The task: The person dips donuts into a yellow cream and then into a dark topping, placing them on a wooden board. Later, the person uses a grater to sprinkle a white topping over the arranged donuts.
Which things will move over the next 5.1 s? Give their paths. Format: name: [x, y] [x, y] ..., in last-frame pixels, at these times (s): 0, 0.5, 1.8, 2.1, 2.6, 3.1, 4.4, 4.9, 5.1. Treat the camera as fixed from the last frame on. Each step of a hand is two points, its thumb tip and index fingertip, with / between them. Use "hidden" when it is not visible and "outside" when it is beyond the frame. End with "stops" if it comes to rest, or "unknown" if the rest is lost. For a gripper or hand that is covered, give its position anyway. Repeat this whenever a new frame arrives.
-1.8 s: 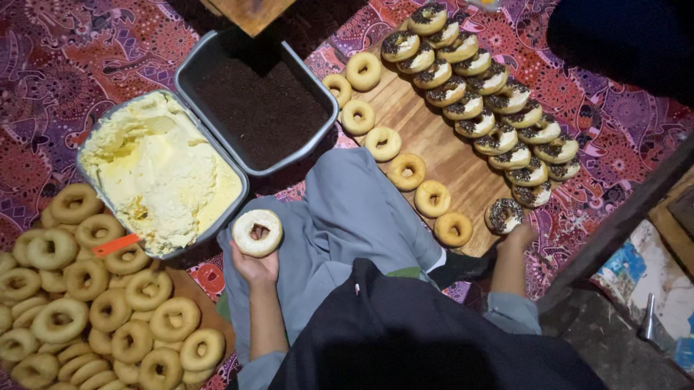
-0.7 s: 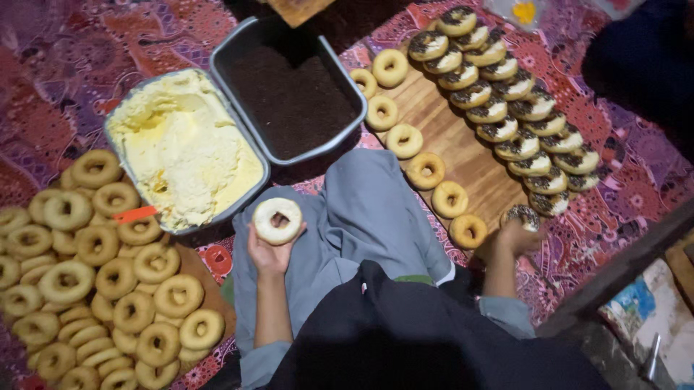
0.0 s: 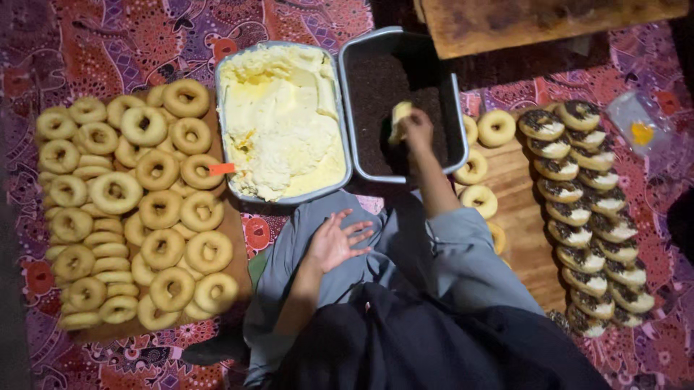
cream-topped donut: [400, 122] [405, 154] [568, 308] stops
ring donut: [496, 128] [496, 128] [496, 128] [500, 128] [483, 133] [391, 194] [267, 186] [294, 234] [327, 215]
ring donut: [467, 130] [467, 130] [467, 130] [467, 130] [404, 177] [347, 219] [287, 211] [292, 203] [315, 199]
left hand: [333, 213]/[352, 212] [331, 213]/[353, 212] [341, 208]/[363, 207] [333, 210]/[361, 210] [343, 213]/[366, 214] [332, 217]/[346, 204] [255, 223]/[267, 206] [268, 219]/[284, 203] [306, 224]/[303, 204]
right hand: [402, 119]/[403, 111] [422, 147]/[409, 137] [523, 202]/[526, 196] [495, 128]/[509, 131] [476, 136]/[492, 134] [382, 204]/[389, 185] [275, 209]/[269, 183] [318, 252]/[311, 225] [332, 214]/[332, 199]

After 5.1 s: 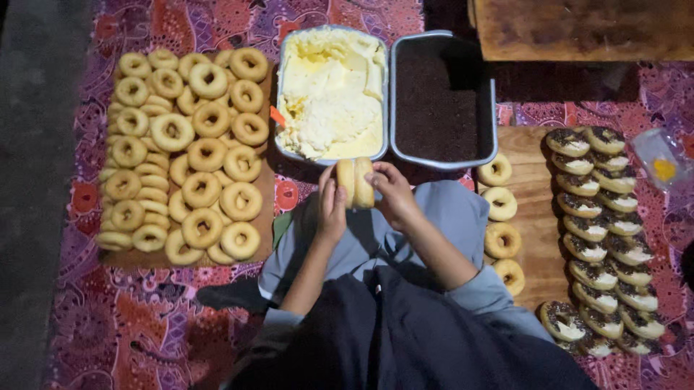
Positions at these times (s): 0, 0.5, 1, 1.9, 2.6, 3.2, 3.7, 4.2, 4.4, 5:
ring donut: [364, 182] [374, 171] [423, 126] [581, 298] [567, 307] stops
ring donut: [346, 182] [347, 177] [371, 203] [386, 203] [452, 136] [460, 172] [568, 273] [564, 279] stops
golden ring donut: [506, 277] [506, 277] [506, 277] [506, 277] [506, 277] [506, 277] [506, 277] [542, 322] [562, 317] [426, 221]
ring donut: [501, 241] [501, 241] [501, 241] [501, 241] [501, 241] [501, 241] [501, 241] [501, 241] [501, 241] [385, 229]
left hand: [341, 191]/[340, 175] [332, 170]/[350, 163] [350, 190]/[370, 189] [376, 192]/[393, 190] [359, 195]/[373, 194] [358, 193]/[376, 193] [363, 188]/[380, 187] [365, 189]/[382, 189] [368, 191]/[384, 190] [382, 216]/[399, 214]
right hand: [366, 187]/[367, 176] [383, 198]/[380, 166] [422, 139]/[423, 129] [607, 317]/[609, 310] [455, 135]/[453, 132] [487, 173]/[476, 161] [586, 286]/[597, 280] [543, 325]/[545, 333] [547, 306]/[559, 318] [428, 218]/[431, 206]

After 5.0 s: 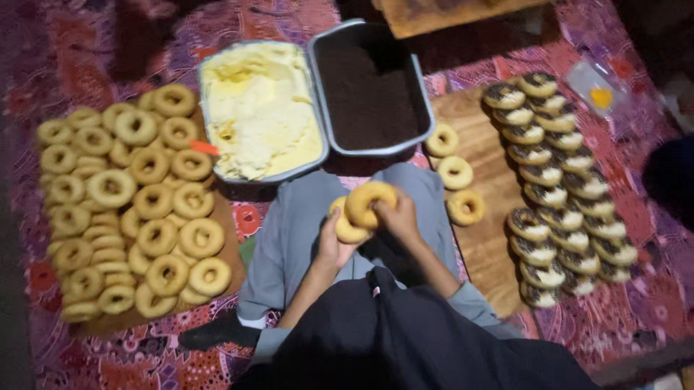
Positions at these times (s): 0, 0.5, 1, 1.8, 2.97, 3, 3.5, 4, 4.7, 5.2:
golden ring donut: [371, 204] [261, 130] [268, 128] [295, 191] [364, 125] [362, 127] [505, 194] [526, 210] stops
ring donut: [347, 220] [274, 207] [255, 200] [283, 197] [320, 210] [320, 211] [318, 199] [365, 221] [369, 129] [478, 170]
left hand: [334, 210]/[352, 203] [243, 208]/[260, 194] [218, 205]/[231, 187] [260, 196]/[277, 182] [294, 208]/[313, 196] [294, 208]/[313, 197] [299, 195]/[315, 184] [349, 204]/[372, 206] [319, 194]/[338, 192] [316, 189]/[334, 188]
right hand: [379, 200]/[380, 187] [262, 148]/[255, 131] [263, 144]/[254, 135] [306, 210]/[299, 183] [360, 125]/[359, 120] [361, 123]/[359, 119] [525, 205]/[530, 196] [487, 194]/[477, 188] [371, 140]/[365, 133] [499, 181]/[498, 171]

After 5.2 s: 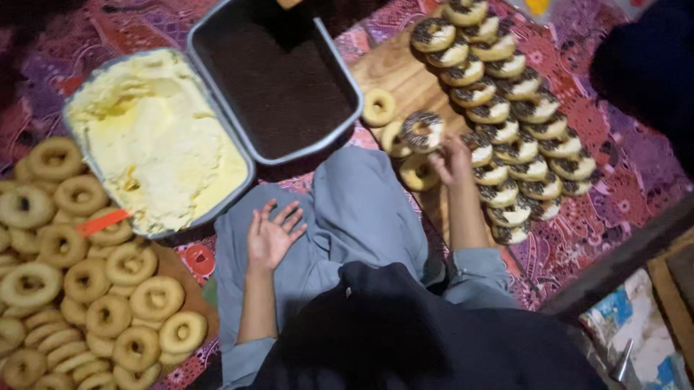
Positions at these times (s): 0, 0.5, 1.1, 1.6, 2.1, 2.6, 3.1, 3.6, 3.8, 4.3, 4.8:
ring donut: [422, 131] [465, 140] stops
golden ring donut: [419, 172] [419, 172] [416, 130] [274, 221] [195, 265] [185, 266] [204, 261] [252, 235] [259, 232] [281, 232] [262, 222]
pale ring donut: [395, 139] [395, 139] [360, 166] [324, 193] [175, 179] [167, 247] [185, 248] [276, 215] [272, 243] [291, 207] [271, 203]
left hand: [255, 211]/[275, 203] [263, 207]/[284, 200] [268, 209]/[285, 200] [271, 224]/[263, 213] [160, 284]/[178, 256] [146, 281]/[162, 248] [167, 266]/[180, 240] [220, 246]/[236, 221] [244, 244]/[247, 217] [250, 236]/[269, 215] [240, 230]/[252, 208]
right hand: [445, 141]/[442, 129] [478, 162]/[474, 167] [415, 136]/[429, 133] [328, 199]/[324, 181] [176, 199]/[156, 186] [194, 258]/[163, 248] [209, 248]/[181, 239] [289, 239]/[262, 226] [287, 269]/[273, 238] [293, 234]/[285, 208] [295, 218]/[269, 192]

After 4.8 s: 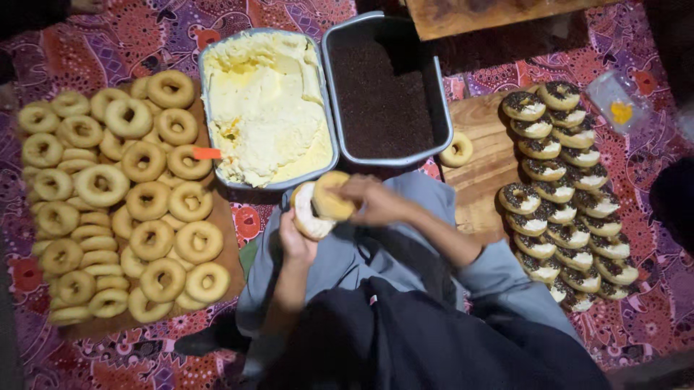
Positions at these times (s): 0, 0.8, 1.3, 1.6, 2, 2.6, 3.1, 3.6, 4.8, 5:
golden ring donut: [311, 211] [322, 226] [343, 214] [375, 231] [367, 136] [476, 163] [500, 156] stops
pale ring donut: [334, 195] [450, 170] [518, 184] [508, 179] stops
pale ring donut: [455, 148] [455, 148] [455, 148] [455, 148] [455, 148] [455, 148] [455, 148] [455, 148] [372, 195] [267, 233]
ring donut: [206, 282] [206, 282] [206, 282] [206, 282] [206, 282] [206, 282] [206, 282] [206, 282] [231, 265] [254, 247]
left hand: [292, 210]/[308, 195] [300, 222]/[316, 214] [324, 206]/[344, 200] [361, 206]/[374, 203] [323, 199]/[337, 194] [320, 198]/[336, 193] [331, 198]/[345, 193] [335, 196]/[348, 192] [227, 260]/[209, 261] [230, 243]/[244, 226]
right hand: [351, 216]/[337, 184] [472, 172]/[462, 160] [544, 193]/[547, 185] [413, 206]/[393, 202] [366, 136]/[367, 127] [503, 171]/[495, 161] [530, 182]/[553, 168] [505, 183]/[533, 165] [378, 202]/[381, 186] [282, 253]/[276, 231]

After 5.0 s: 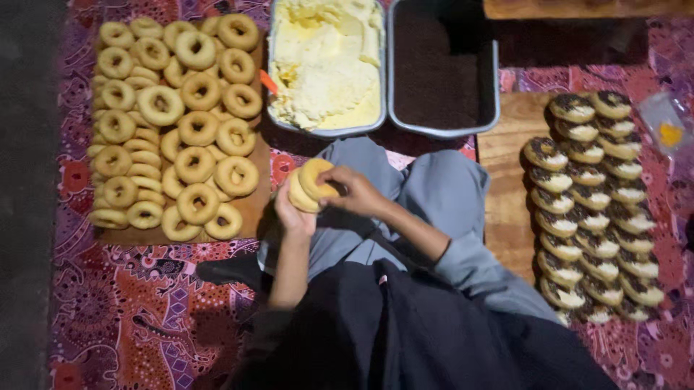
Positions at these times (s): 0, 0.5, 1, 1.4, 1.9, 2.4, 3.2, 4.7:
pale ring donut: [318, 179] [291, 156] [304, 153] [349, 156] [349, 182] [382, 156] [429, 119] [550, 134]
ring donut: [300, 192] [288, 173] [301, 176] [316, 182] [333, 183] [351, 185] [366, 192] [423, 118]
left hand: [280, 183]/[295, 171] [262, 161]/[282, 149] [275, 165]/[298, 155] [285, 169]/[311, 160] [320, 177]/[331, 167] [329, 172]/[349, 166] [363, 196]/[358, 181] [370, 167]/[385, 168]
right hand: [328, 200]/[327, 178] [309, 173]/[299, 157] [316, 175]/[305, 156] [349, 181]/[340, 159] [354, 188]/[357, 163] [373, 176]/[377, 152] [435, 118]/[435, 116] [421, 120]/[423, 111]

